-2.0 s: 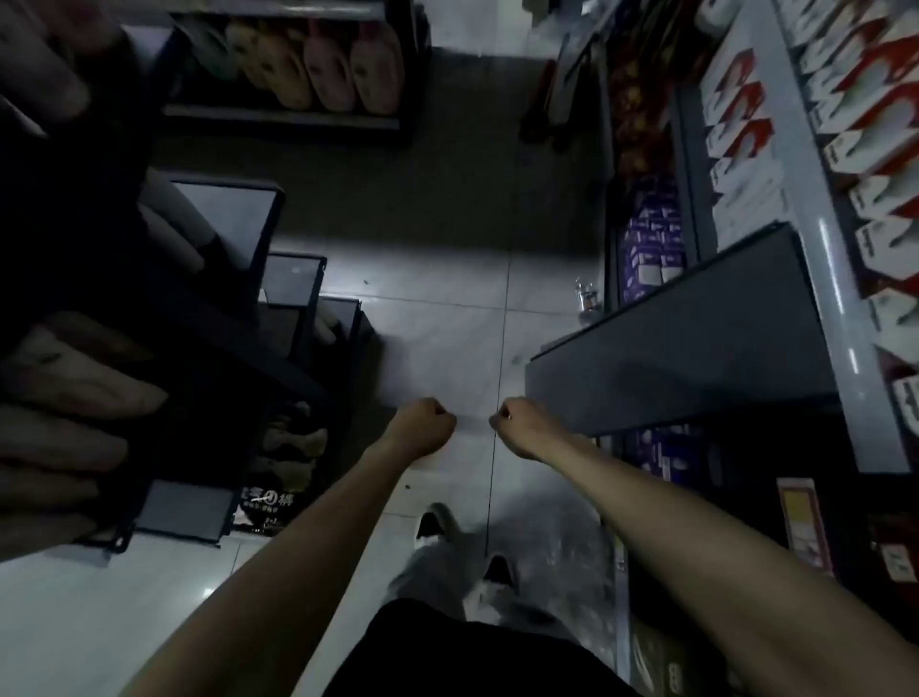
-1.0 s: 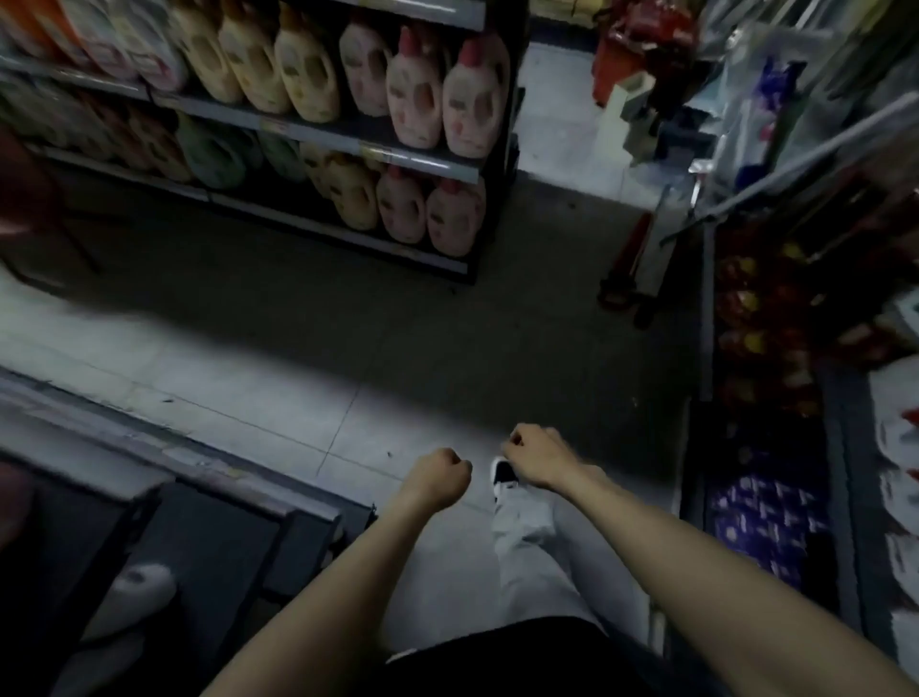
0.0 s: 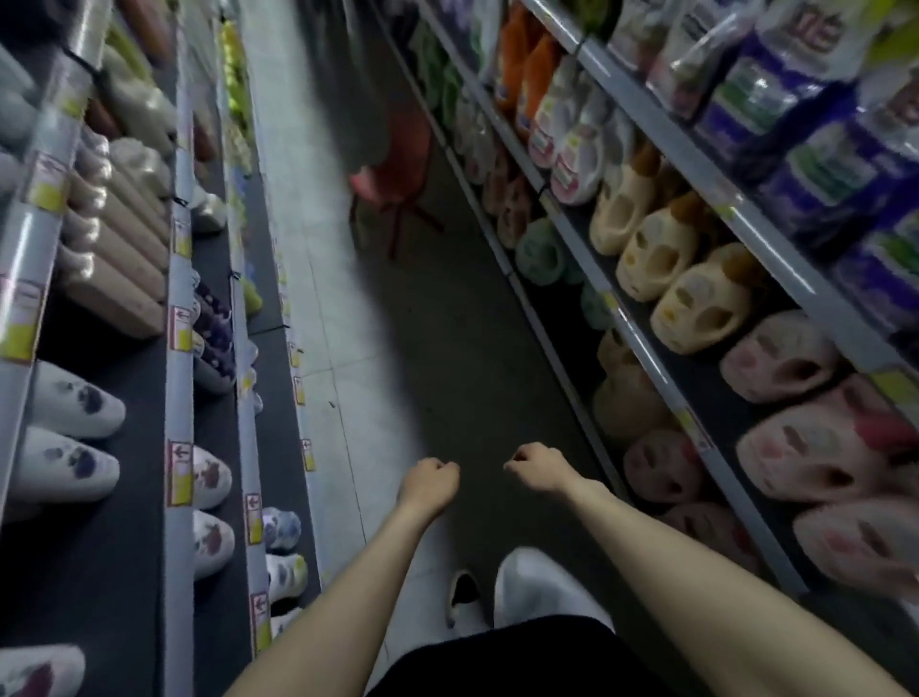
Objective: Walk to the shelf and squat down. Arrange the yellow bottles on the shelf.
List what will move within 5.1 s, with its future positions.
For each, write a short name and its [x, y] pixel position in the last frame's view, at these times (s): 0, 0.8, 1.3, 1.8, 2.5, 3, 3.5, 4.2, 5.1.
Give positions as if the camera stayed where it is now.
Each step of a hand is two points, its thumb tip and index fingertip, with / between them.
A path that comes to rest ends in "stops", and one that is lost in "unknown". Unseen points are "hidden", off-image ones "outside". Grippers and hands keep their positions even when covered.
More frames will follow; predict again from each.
left hand: [451, 468]/[454, 485] [367, 199]/[375, 218] [295, 126]/[306, 143] [260, 82]/[268, 86] [219, 61]/[226, 65] [212, 60]/[221, 74] [267, 164]/[273, 171] [272, 174]/[274, 181] [253, 120]/[251, 124]
right hand: [506, 468]/[511, 474] [402, 202]/[405, 213] [335, 121]/[339, 130] [294, 79]/[300, 91] [232, 46]/[243, 59] [217, 48]/[221, 44] [278, 158]/[277, 159] [274, 178]/[274, 187] [260, 105]/[258, 116]

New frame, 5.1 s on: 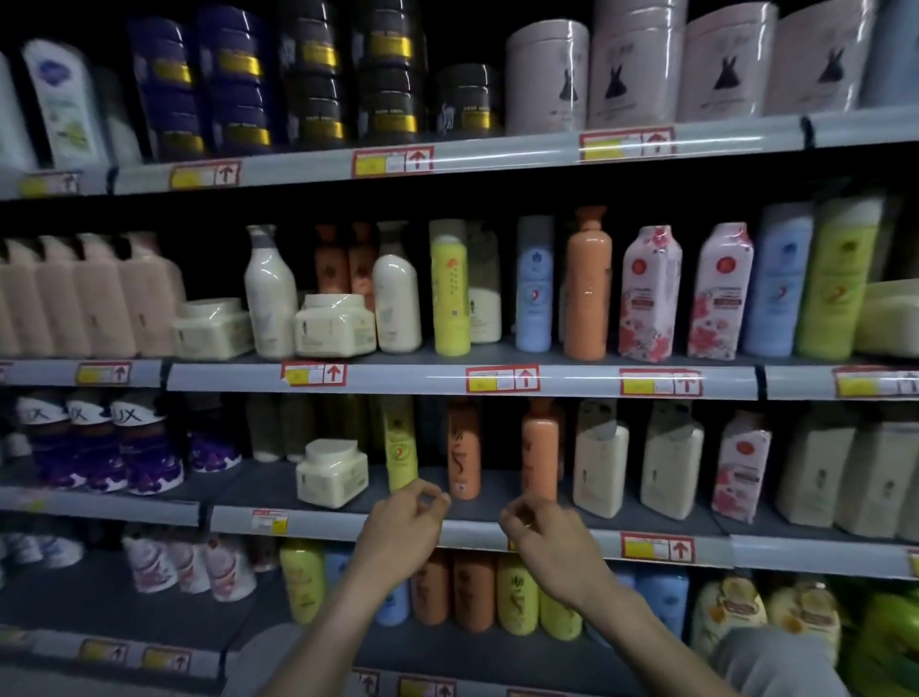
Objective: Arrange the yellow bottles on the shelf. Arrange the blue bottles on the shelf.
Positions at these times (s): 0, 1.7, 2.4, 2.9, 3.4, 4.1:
yellow bottle with white cap: [449, 287] [435, 281] [418, 453] [421, 448] [420, 440] [417, 426]
left hand: [444, 493]/[449, 498] [427, 322]/[413, 280] [417, 470]/[405, 443] [423, 464]/[410, 440] [465, 369]/[461, 351] [556, 307]/[520, 292]
right hand: [502, 507]/[509, 525] [436, 332]/[450, 292] [429, 480]/[433, 442] [426, 471]/[422, 447] [487, 391]/[480, 377] [788, 312]/[816, 305]

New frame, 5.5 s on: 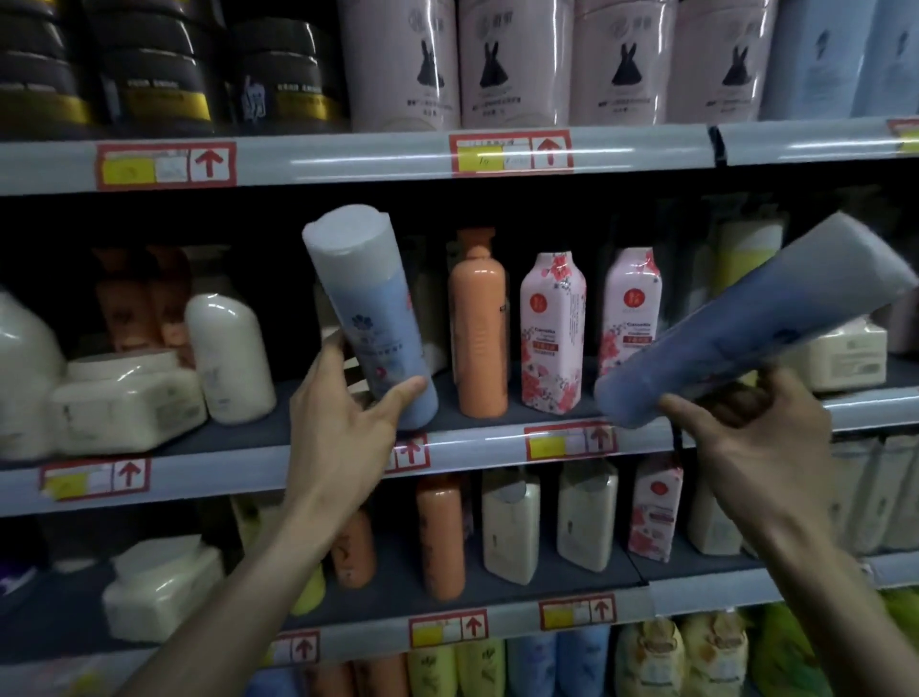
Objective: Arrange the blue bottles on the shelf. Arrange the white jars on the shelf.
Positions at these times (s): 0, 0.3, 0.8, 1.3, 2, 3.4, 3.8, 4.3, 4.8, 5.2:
light blue bottle with white cap: [373, 316] [342, 425] [316, 552] [339, 540] [320, 516] stops
light blue bottle with white cap: [754, 322] [532, 446] [395, 548] [388, 532] [369, 504] stops
square white jar: [126, 402] [126, 402] [126, 402] [126, 402] [126, 402] outside outside outside outside outside
white pump bottle with grey collar: [20, 366] [20, 366] [20, 366] [20, 366] [20, 366] [20, 366] [20, 366] [20, 366] [20, 366] [37, 358]
left hand: [421, 376]/[374, 329] [386, 501]/[339, 455] [348, 594]/[304, 574] [360, 566]/[323, 541] [214, 513]/[208, 503] outside outside outside outside [19, 408]/[4, 367]
right hand: [662, 398]/[699, 369] [487, 527]/[516, 482] [390, 600]/[403, 547] [381, 573]/[399, 518] [306, 545]/[318, 554] outside outside outside outside/[3, 345] outside/[15, 374]

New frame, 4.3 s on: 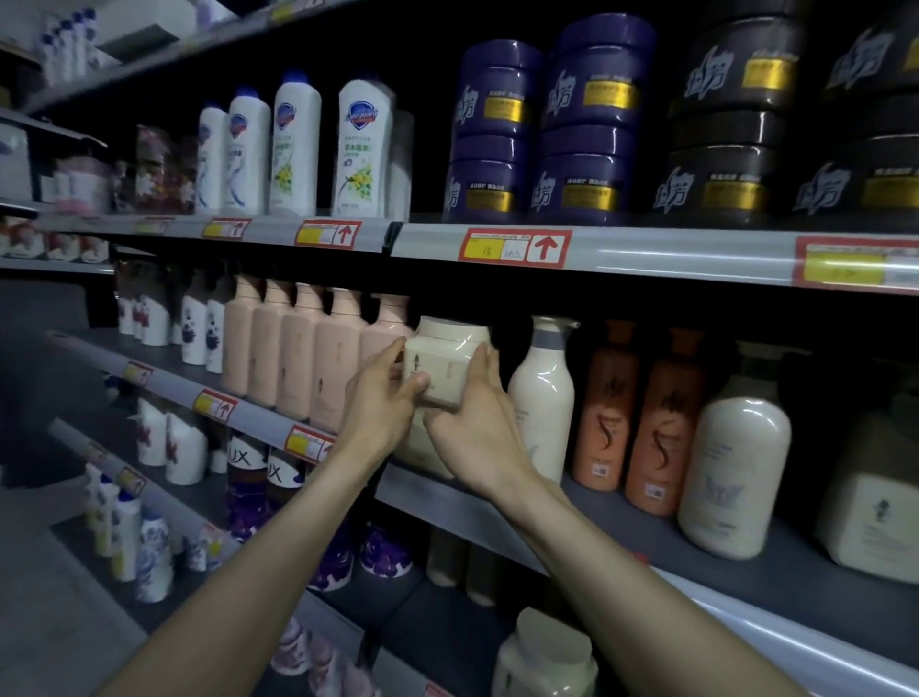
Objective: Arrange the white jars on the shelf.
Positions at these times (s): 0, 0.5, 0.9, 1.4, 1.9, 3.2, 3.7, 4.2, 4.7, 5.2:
square white jar: hidden hidden hidden hidden hidden hidden hidden hidden [868, 484] [537, 443]
white pump bottle with grey collar: [543, 402] [543, 402] [574, 421] [749, 459] [867, 491] hidden hidden [838, 485] stops
left hand: [422, 379]/[422, 341] [490, 429]/[490, 398] [547, 466]/[532, 418] [713, 516]/[717, 465] [822, 535]/[780, 472] unknown
right hand: [425, 399]/[476, 346] [556, 471]/[575, 409] [565, 494]/[575, 440] [748, 551]/[763, 490] outside/[886, 511] unknown

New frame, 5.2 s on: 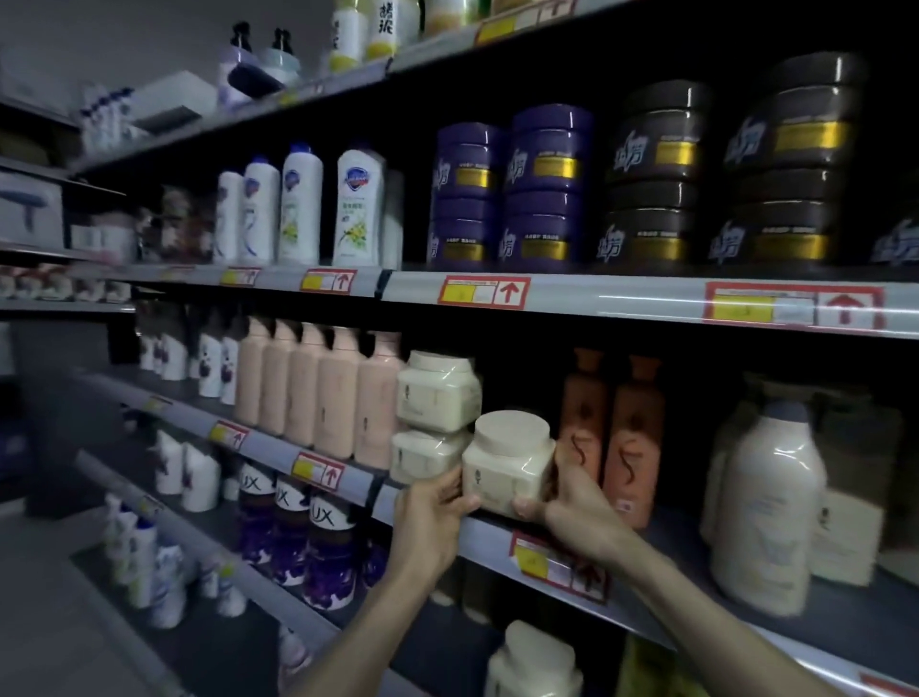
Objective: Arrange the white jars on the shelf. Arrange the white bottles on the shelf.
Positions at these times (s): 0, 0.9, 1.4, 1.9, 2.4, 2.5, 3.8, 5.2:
square white jar: [508, 461] [491, 468] stops
square white jar: [533, 665] [533, 665] [533, 665] [532, 688] [495, 605] [498, 546] [499, 403] [500, 399]
left hand: [472, 504]/[479, 462] [456, 423]/[412, 399] [450, 619]/[451, 593] outside/[517, 681] [455, 687]/[444, 581] [456, 621]/[441, 522] [476, 407]/[423, 364] [777, 511]/[740, 444]
right hand: [520, 510]/[530, 455] [498, 503]/[548, 448] [556, 675]/[537, 649] outside/[548, 694] outside/[535, 618] [510, 635]/[540, 560] [523, 446]/[538, 374] [775, 523]/[800, 475]

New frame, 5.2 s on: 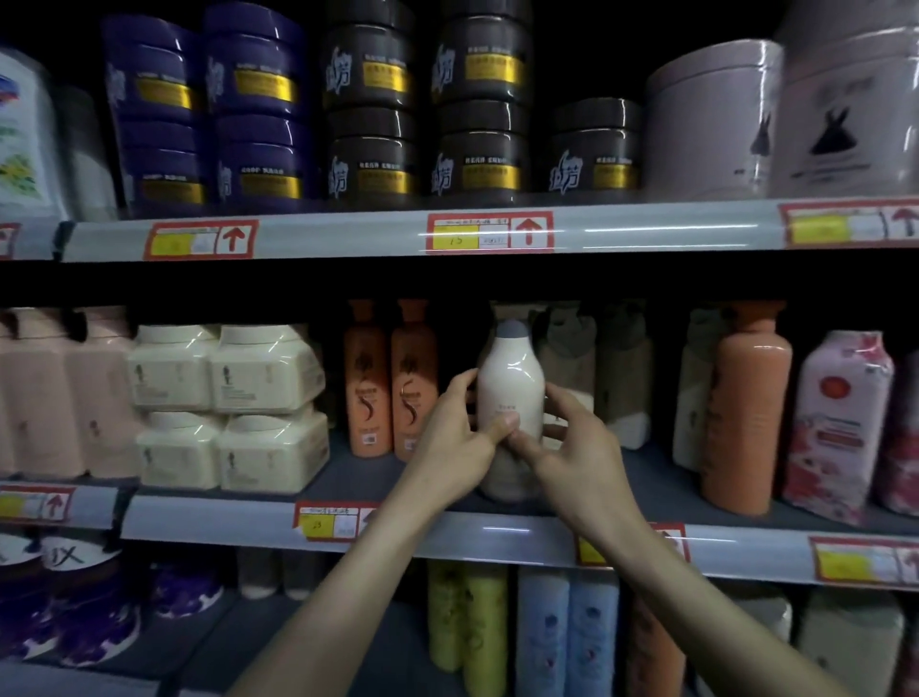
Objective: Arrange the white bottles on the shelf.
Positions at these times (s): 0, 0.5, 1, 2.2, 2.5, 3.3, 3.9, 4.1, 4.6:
white pump bottle with grey collar: [510, 402] [390, 409] [231, 649] [208, 609] [210, 601] [219, 600] stops
white pump bottle with grey collar: [487, 388] [487, 388] [487, 388] [487, 388] [487, 388] [487, 388] [506, 383] [493, 386] [494, 388]
left hand: [512, 415]/[486, 365] [386, 453]/[357, 375] outside/[195, 634] [208, 650]/[196, 601] [196, 656]/[201, 647] [279, 583]/[298, 568] [493, 442]/[487, 410] [477, 445]/[488, 407] [486, 442]/[486, 398]
right hand: [506, 426]/[525, 381] [395, 475]/[433, 393] outside/[262, 630] outside/[224, 593] outside/[217, 609] [351, 657]/[338, 654] [515, 446]/[524, 446] [514, 450]/[515, 434] [499, 431]/[508, 447]

